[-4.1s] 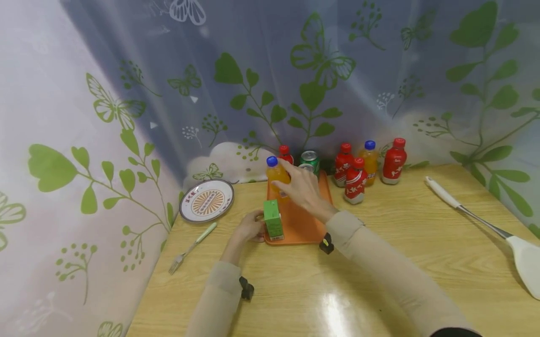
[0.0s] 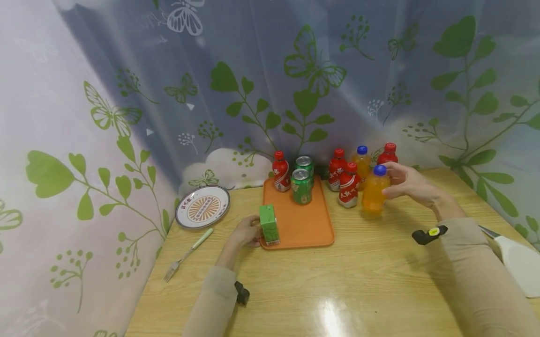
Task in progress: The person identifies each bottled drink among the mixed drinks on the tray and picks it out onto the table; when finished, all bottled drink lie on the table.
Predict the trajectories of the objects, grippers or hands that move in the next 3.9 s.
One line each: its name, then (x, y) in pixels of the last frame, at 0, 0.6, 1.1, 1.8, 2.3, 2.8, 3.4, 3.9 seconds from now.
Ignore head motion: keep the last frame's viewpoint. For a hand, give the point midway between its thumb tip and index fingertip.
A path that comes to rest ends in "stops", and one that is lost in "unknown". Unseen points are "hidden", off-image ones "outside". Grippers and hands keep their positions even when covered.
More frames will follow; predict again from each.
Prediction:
right hand: (373, 180) (373, 175) (373, 173) (371, 166) (327, 173) (292, 170) (282, 166) (278, 163)

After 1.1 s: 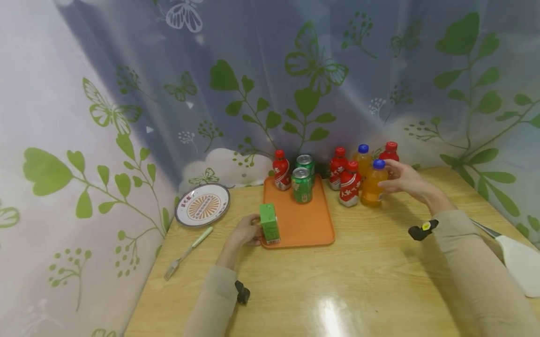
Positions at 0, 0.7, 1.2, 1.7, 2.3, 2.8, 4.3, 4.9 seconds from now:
right hand: (374, 173) (372, 165) (328, 172) (292, 169) (283, 165) (279, 161) (275, 165) (269, 160)

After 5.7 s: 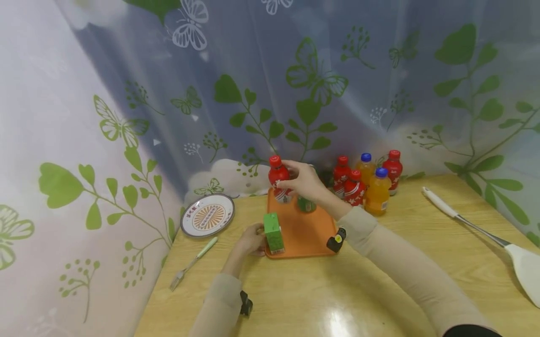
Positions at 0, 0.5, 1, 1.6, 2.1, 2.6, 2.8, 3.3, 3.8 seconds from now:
red drink bottle with red cap: (280, 180) (285, 187) (296, 193) (309, 196) (328, 198) (367, 196) (381, 196) (406, 194) (409, 189)
right hand: (277, 171) (285, 178) (299, 181) (310, 185) (331, 183) (366, 181) (378, 182) (402, 181) (404, 178)

